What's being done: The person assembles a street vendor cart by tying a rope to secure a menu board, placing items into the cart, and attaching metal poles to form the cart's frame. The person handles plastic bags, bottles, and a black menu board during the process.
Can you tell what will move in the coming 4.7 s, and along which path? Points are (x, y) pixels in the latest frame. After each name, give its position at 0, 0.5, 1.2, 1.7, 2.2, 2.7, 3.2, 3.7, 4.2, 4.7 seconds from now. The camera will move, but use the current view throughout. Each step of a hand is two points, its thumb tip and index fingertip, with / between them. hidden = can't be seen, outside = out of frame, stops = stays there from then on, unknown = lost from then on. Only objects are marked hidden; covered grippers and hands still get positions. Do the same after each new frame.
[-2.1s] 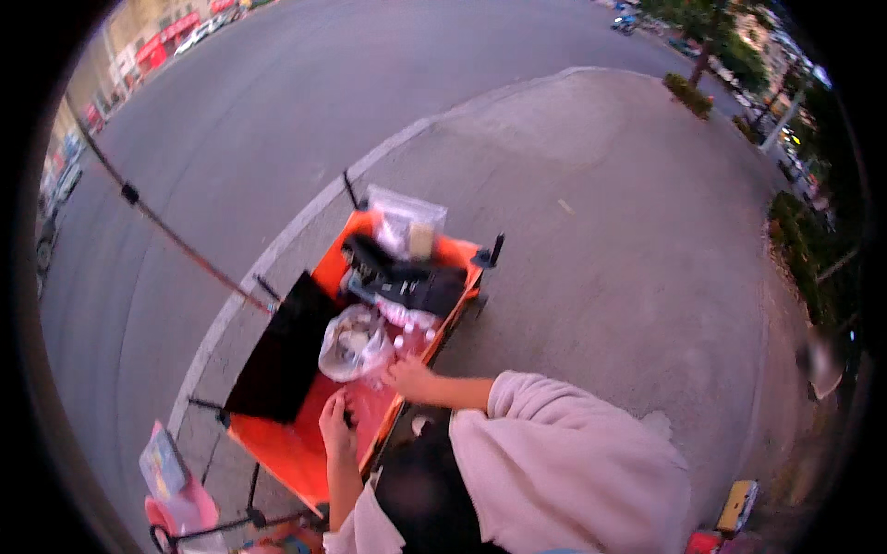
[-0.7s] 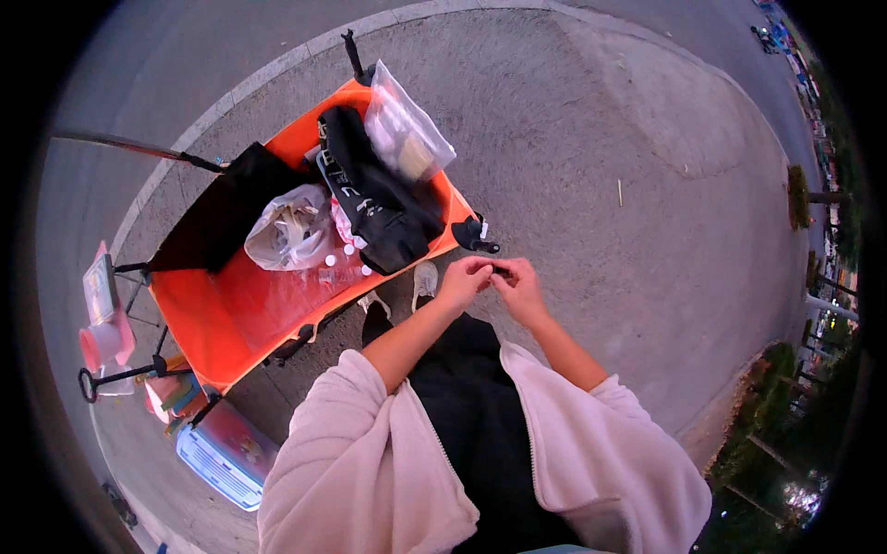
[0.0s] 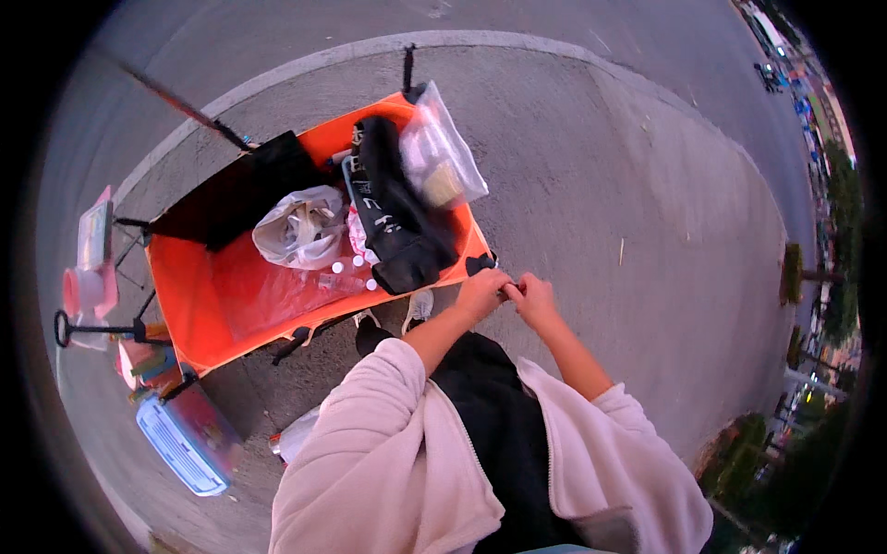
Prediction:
left hand: (506, 297)/(510, 286) (512, 296)/(514, 284) (508, 290)/(505, 275) (346, 317)/(338, 301) (264, 354)/(260, 344) (269, 341)/(267, 330) outside outside outside outside/(464, 546)
right hand: (508, 288)/(518, 284) (508, 289)/(521, 281) (514, 289)/(517, 274) (508, 277)/(514, 255) (512, 277)/(517, 259) (515, 272)/(523, 256) (511, 282)/(517, 261) (508, 286)/(518, 277) (503, 279)/(511, 267) (505, 278)/(512, 266)

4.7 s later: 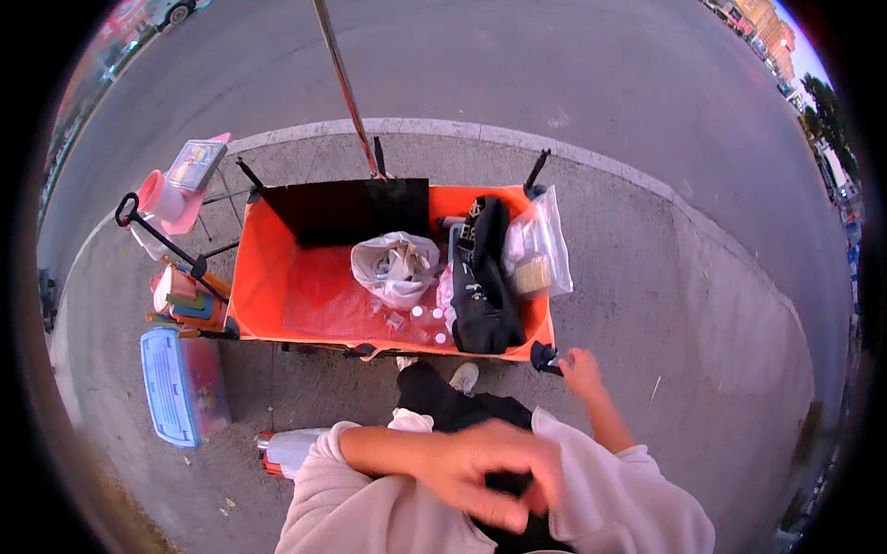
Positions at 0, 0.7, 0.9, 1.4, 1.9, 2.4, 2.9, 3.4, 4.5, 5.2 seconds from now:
black menu board with rope: (346, 209) (346, 209) (346, 209) (346, 209) (338, 202) (335, 222) (335, 251) (318, 261) (314, 260) (299, 204)
thick black metal pole: hidden hidden hidden hidden (329, 202) (331, 217) (333, 228) (334, 236) (337, 236) (305, 169)
left hand: (524, 523)/(538, 506) (374, 334)/(366, 320) (356, 354)/(348, 340) (359, 374)/(350, 360) (357, 218)/(355, 218) (334, 230)/(341, 242) (334, 267)/(342, 276) (325, 277)/(330, 285) (328, 285)/(333, 294) (315, 217)/(322, 226)
right hand: (561, 364)/(570, 357) (558, 376)/(569, 371) (557, 370)/(569, 366) (457, 292)/(466, 291) (402, 186)/(401, 180) (396, 227)/(395, 221) (402, 224)/(403, 221) (388, 238)/(382, 227) (380, 241)/(379, 227) (344, 181)/(338, 166)

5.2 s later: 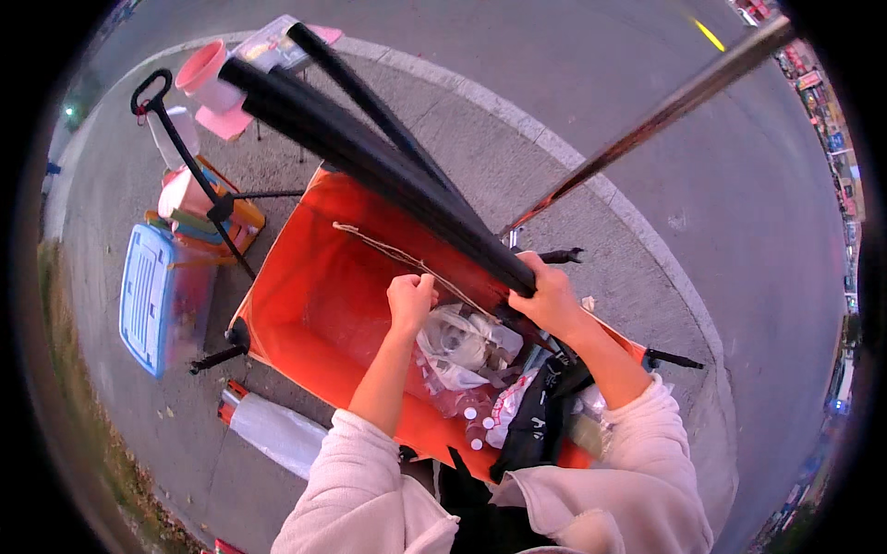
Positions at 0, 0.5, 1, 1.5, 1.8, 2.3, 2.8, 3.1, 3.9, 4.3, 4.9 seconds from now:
black menu board with rope: (420, 263) (475, 275) (488, 291) (478, 276) (478, 276) (478, 276) (456, 285) (455, 272) (465, 243) (456, 255) (455, 258)
thick black metal pole: (464, 233) (659, 323) (565, 418) (478, 419) (454, 380) (478, 361) (509, 365) (511, 378) (506, 397) (505, 400) (500, 412)
left hand: (428, 276)/(431, 293) (456, 256)/(458, 274) (467, 296)/(474, 298) (429, 312)/(425, 298) (397, 307)/(421, 307) (387, 263)/(353, 246) (359, 264)/(375, 258) (381, 249)/(394, 247) (396, 199)/(413, 196) (443, 261)/(453, 258) (443, 262)/(444, 260)
right hand: (512, 294)/(515, 262) (636, 419)/(644, 391) (569, 482)/(577, 454) (504, 467)/(507, 439) (490, 434)/(489, 413) (506, 395)/(508, 374) (523, 392)/(528, 371) (529, 408)/(533, 388) (519, 425)/(523, 409) (519, 428)/(521, 411) (503, 441)/(515, 421)

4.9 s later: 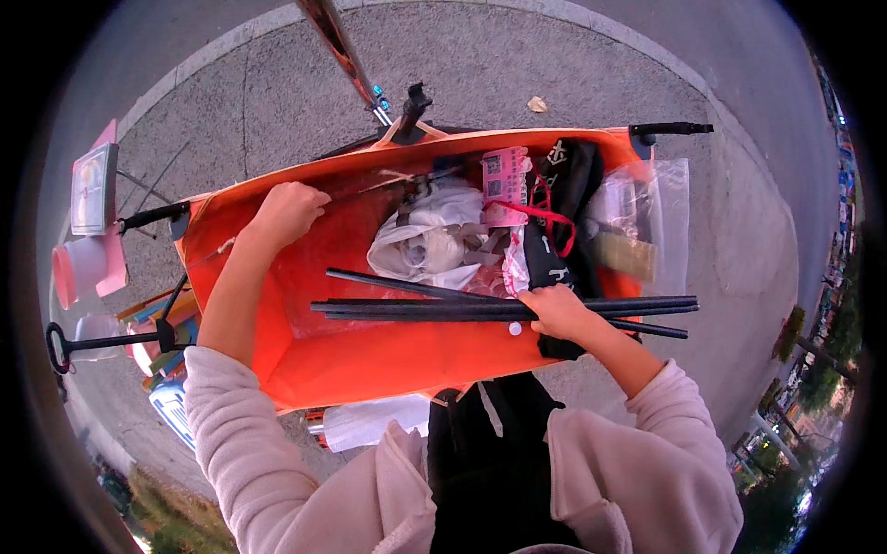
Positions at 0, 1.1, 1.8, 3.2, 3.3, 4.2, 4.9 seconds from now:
thick black metal pole: (499, 309) (447, 347) (489, 310) (394, 536) (394, 545) outside outside
thick black metal pole: hidden hidden (521, 317) (791, 502) (797, 480) (740, 392) (726, 410)
pair of thin black rods: hidden (466, 343) (453, 316) (442, 313) stops
left hand: (318, 211)/(319, 207) (403, 366)/(428, 323) (415, 302)/(422, 300) outside outside outside outside
right hand: (527, 330)/(526, 300) (446, 365)/(443, 344) (488, 328)/(477, 309) unknown

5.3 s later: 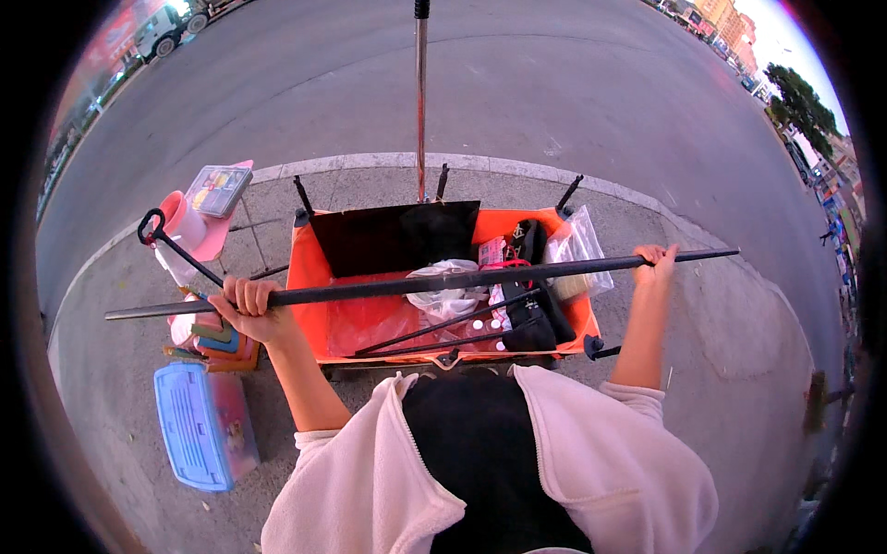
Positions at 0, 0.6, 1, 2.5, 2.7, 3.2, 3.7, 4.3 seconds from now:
thick black metal pole: (305, 295) (326, 281) (351, 226) (341, 165) (346, 157) (327, 179) (319, 178) (312, 179)
thick black metal pole: (617, 263) (628, 249) (608, 187) (515, 176) (518, 172) (502, 176) stops
left hand: (209, 297)/(234, 307) (244, 269)/(262, 281) (271, 218)/(290, 227) (442, 188)/(430, 178) (452, 180)/(441, 174) (450, 185)/(443, 175) (293, 199)/(281, 202) (294, 191)/(289, 196)
right hand: (678, 245)/(662, 253) (624, 252)/(639, 243) (585, 197)/(592, 189) (484, 180)/(500, 181) (484, 177)/(501, 178) (479, 182)/(495, 185) (480, 183)/(494, 183) (491, 182)/(506, 180)

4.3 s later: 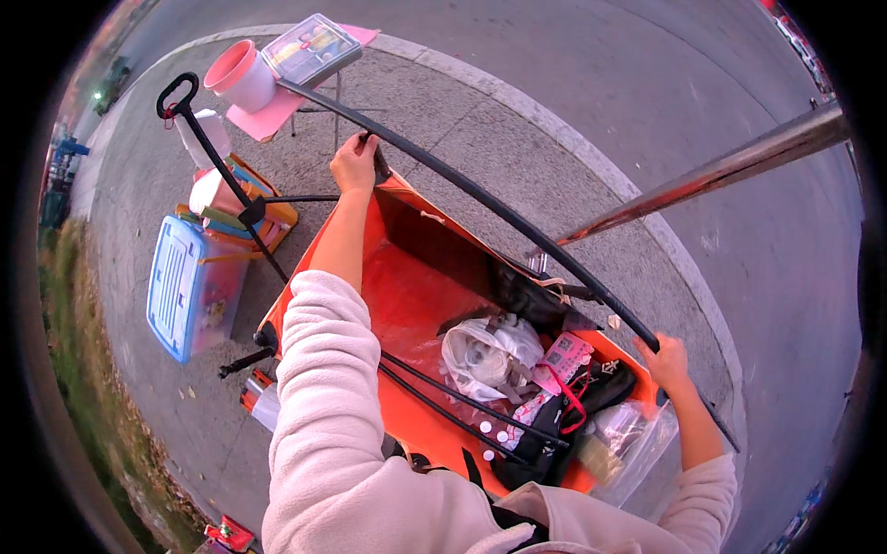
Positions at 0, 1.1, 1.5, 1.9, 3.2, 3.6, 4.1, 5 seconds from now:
thick black metal pole: (402, 144) (523, 247) (547, 254) (554, 260) (413, 152) (409, 152) (431, 194) (462, 182)
thick black metal pole: (651, 342) (705, 392) (708, 398) (710, 401) (667, 351) (668, 356) (663, 365) (666, 350)
left hand: (374, 136)/(367, 137) (580, 298)/(586, 277) (576, 292)/(580, 271) (577, 293)/(583, 274) (498, 221)/(489, 200) (476, 208)/(471, 191) (448, 197)/(440, 193) (427, 426)/(425, 412)
right hand: (637, 342)/(653, 351) (676, 387)/(684, 392) (689, 388)/(693, 392) (696, 391)/(699, 393) (670, 365)/(681, 364) (668, 368)/(679, 371) (664, 362)/(668, 373) (491, 421)/(497, 413)

